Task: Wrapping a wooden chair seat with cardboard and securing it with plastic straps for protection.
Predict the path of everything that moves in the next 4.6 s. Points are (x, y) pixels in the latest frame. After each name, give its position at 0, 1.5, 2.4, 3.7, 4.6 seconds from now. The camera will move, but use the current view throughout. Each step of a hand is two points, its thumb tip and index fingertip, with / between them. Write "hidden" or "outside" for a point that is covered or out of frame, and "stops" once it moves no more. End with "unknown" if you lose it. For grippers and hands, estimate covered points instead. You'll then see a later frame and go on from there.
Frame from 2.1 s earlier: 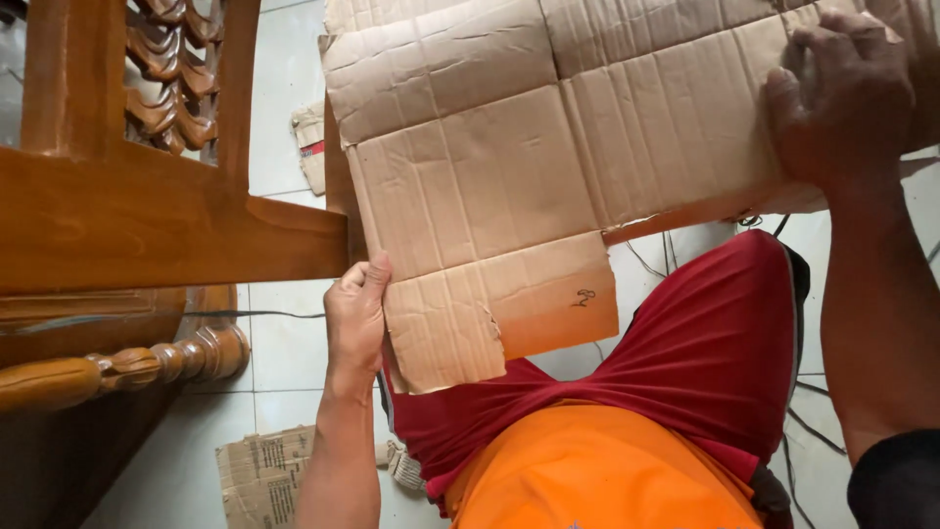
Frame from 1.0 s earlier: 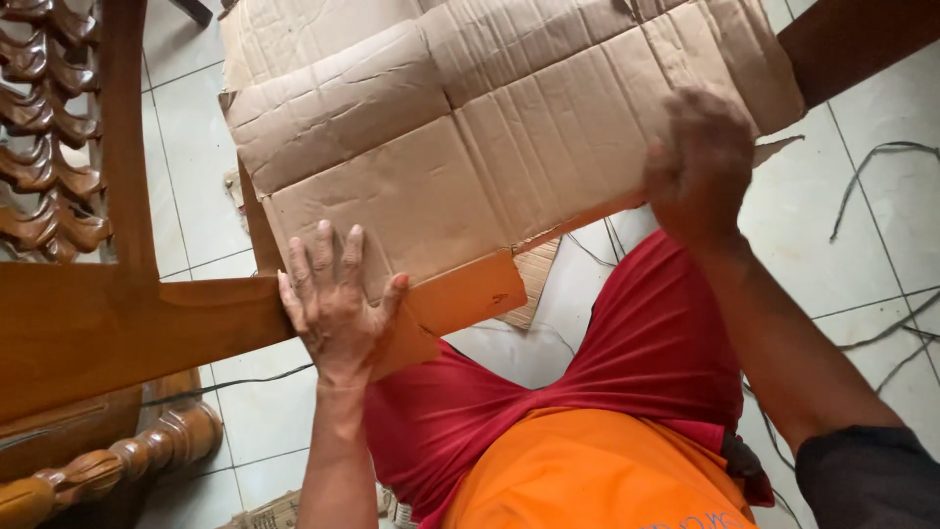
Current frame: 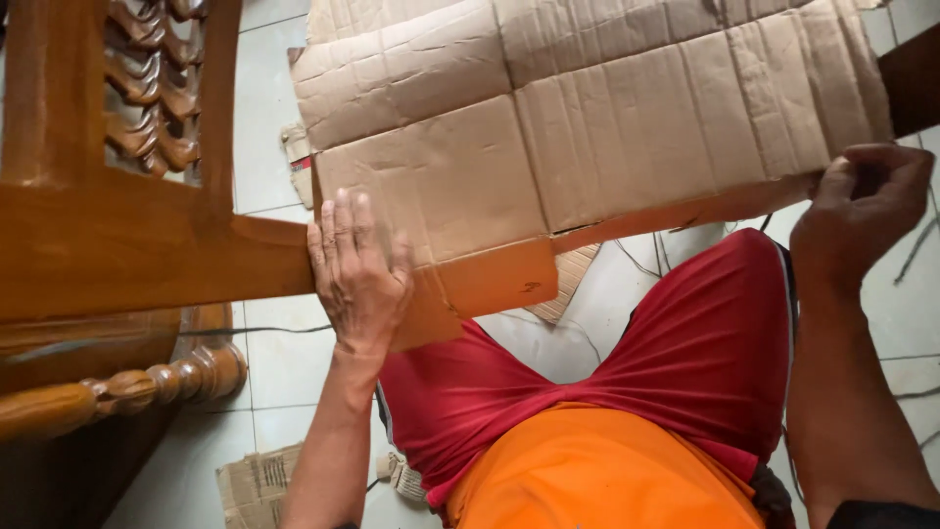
left hand: (409, 233)/(367, 193) (457, 131)/(412, 79) (453, 133)/(411, 83) (408, 34)/(381, 18) (594, 148)/(585, 62)
right hand: (845, 178)/(856, 159) (720, 43)/outside (680, 126)/(720, 54) (623, 50)/outside (643, 37)/(659, 13)

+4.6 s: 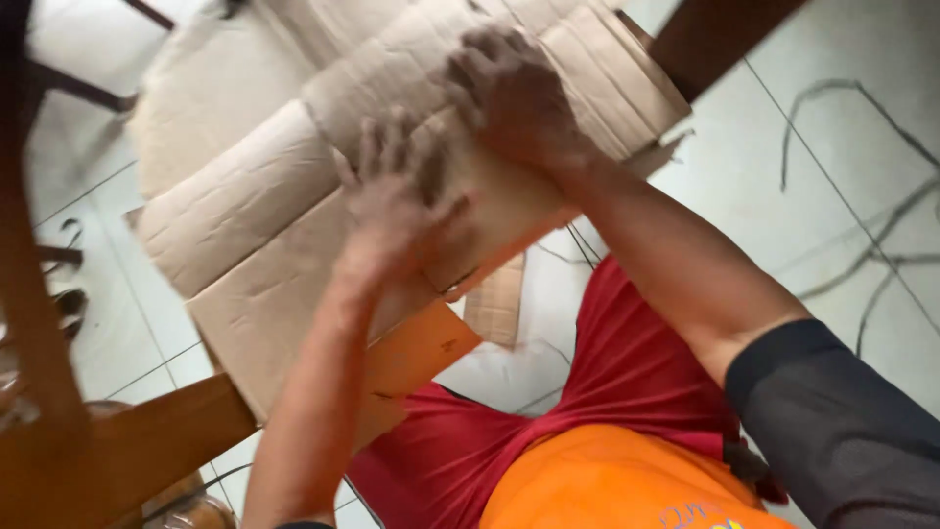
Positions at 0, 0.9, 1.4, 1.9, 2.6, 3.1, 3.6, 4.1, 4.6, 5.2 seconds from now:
large flattened cardboard sheet: (389, 198) (392, 191) (392, 193) (393, 193) (386, 193) (378, 192) (414, 178) (419, 188) (414, 175) (415, 174)
knotted black plastic tie: hidden hidden (695, 176) (669, 198) (645, 209) (656, 178) (656, 178) (647, 141) (662, 148) (733, 128)
left hand: (455, 191)/(417, 117) (487, 197)/(448, 124) (486, 200)/(446, 129) (487, 200)/(448, 130) (487, 199)/(447, 127) (483, 196)/(445, 127) (642, 165)/(644, 78) (638, 141)/(642, 63) (631, 149)/(637, 68) (631, 152)/(640, 67)
right hand: (451, 84)/(457, 58) (647, 187)/(647, 183) (725, 183)/(710, 196) (777, 189)/(773, 174) (660, 193)/(646, 162) (698, 144)/(683, 133) (671, 136)/(659, 138) (641, 161)/(624, 176) (645, 177)/(643, 190) (772, 155)/(779, 166)

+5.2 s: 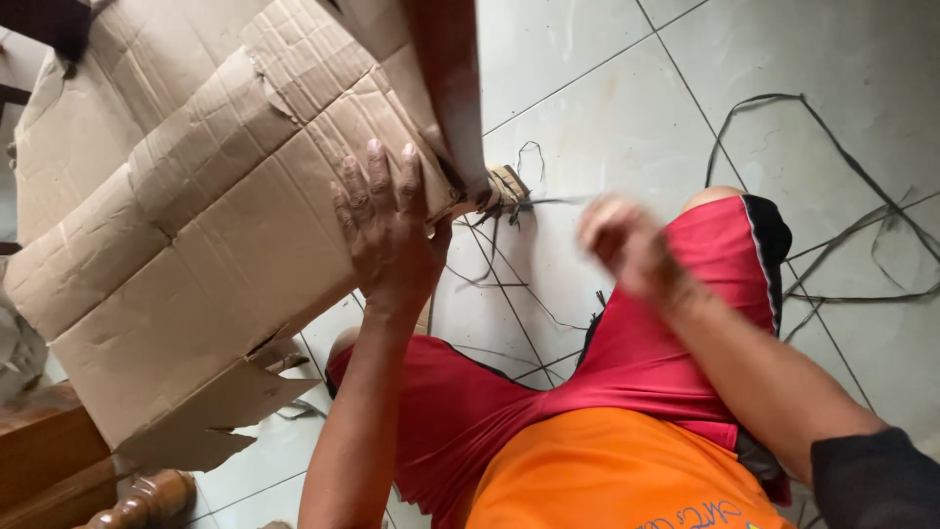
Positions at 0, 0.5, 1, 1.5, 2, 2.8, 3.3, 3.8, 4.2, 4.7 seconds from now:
short black plastic strap: hidden hidden hidden (518, 275) (594, 130) (663, 111) stops
long black plastic strap: hidden hidden hidden hidden (603, 171) (632, 197) stops
knotted black plastic tie: (526, 204) (539, 185) (502, 208) (497, 210) (509, 207) (510, 207) (510, 214) stops
left hand: (446, 216)/(414, 149) (450, 218)/(412, 148) (451, 218)/(411, 150) (448, 219)/(411, 151) (454, 208)/(408, 157) (468, 241)/(440, 199) (511, 220)/(497, 219) (513, 219)/(509, 223) (509, 215)/(514, 226) (495, 230)/(503, 244)
right hand: (598, 218)/(602, 231) (644, 155)/(642, 154) (504, 193)/(495, 186) (512, 204)/(509, 213) (664, 127)/(661, 123) (511, 197)/(506, 194) (514, 204)/(511, 206) (513, 204)/(507, 200) (510, 209)/(504, 207) (514, 188)/(516, 196)

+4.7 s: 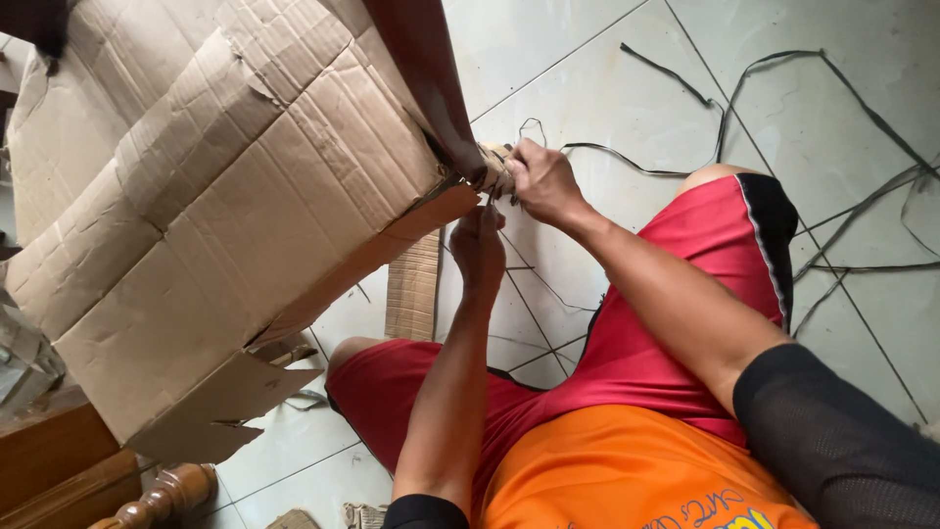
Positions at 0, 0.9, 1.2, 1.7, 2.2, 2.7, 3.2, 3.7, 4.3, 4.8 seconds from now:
left hand: (492, 208)/(502, 223) (513, 206)/(517, 214) (513, 209)/(516, 218) (496, 199)/(502, 206) (495, 201)/(503, 196) (501, 188)/(511, 205) (488, 196)/(501, 209) (489, 197)/(497, 208) (500, 196)/(501, 196) (502, 196)/(503, 198)
right hand: (511, 164)/(513, 172) (513, 192)/(517, 198) (497, 193)/(501, 199) (509, 189)/(500, 189) (506, 201)/(496, 203) (498, 191)/(495, 187) (510, 169)/(503, 183) (508, 191)/(495, 186) (519, 200)/(505, 198) (514, 194)/(510, 194)

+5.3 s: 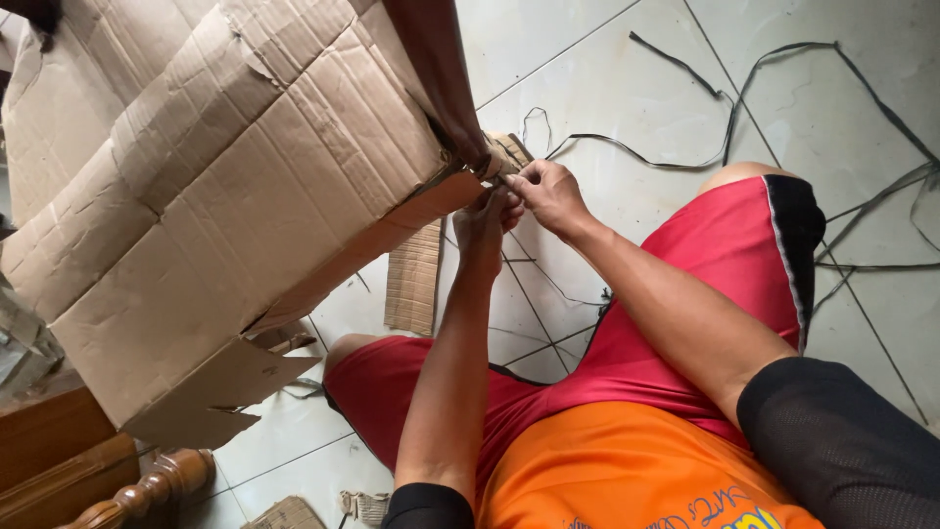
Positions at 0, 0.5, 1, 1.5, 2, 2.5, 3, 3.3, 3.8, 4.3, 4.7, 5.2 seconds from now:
knotted black plastic tie: (501, 179) (501, 177) (505, 177) (503, 176) (503, 176) (504, 175) (504, 175) (504, 175) (501, 179) (512, 173) (513, 172) (524, 171)
left hand: (510, 186)/(512, 188) (504, 188)/(512, 191) (504, 186)/(508, 185) (503, 183)/(508, 183) (501, 184)/(513, 193) (508, 182)/(518, 198) (508, 182)/(515, 193) (504, 184)/(515, 193) (507, 189)/(519, 194) (496, 192)/(510, 206) (486, 204)/(487, 214) (488, 238)/(489, 235)
right hand: (507, 180)/(512, 186) (500, 184)/(498, 173) (510, 175)/(515, 154) (511, 166)/(511, 157) (507, 178)/(510, 162) (512, 180)/(507, 161) (511, 183)/(510, 162) (511, 180)/(512, 154) (504, 175)/(503, 166) (521, 150)/(518, 157) (523, 130)/(519, 137) (545, 149)/(530, 141)

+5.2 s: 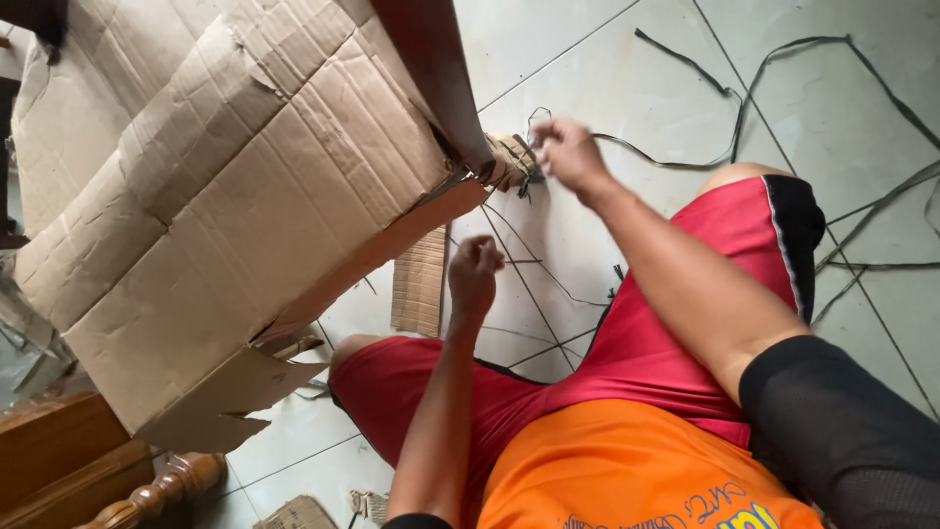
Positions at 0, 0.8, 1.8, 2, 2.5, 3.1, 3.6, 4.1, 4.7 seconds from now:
large flattened cardboard sheet: (216, 238) (216, 252) (246, 217) (244, 223) (239, 231) (244, 233) (239, 232) (242, 230) (249, 238)
left hand: (490, 242)/(490, 238) (376, 254)/(290, 219) (228, 186)/(178, 146) (200, 177)/(160, 139) (262, 306)/(199, 255) (295, 347)/(222, 284) (301, 344)/(217, 288) (305, 340)/(223, 282) (291, 350)/(235, 343)
right hand: (546, 151)/(531, 143) (546, 188)/(532, 187) (323, 236)/(291, 171) (331, 232)/(302, 169) (336, 233)/(308, 172) (389, 269)/(304, 182) (376, 270)/(304, 181) (363, 276)/(299, 182) (372, 274)/(304, 177)

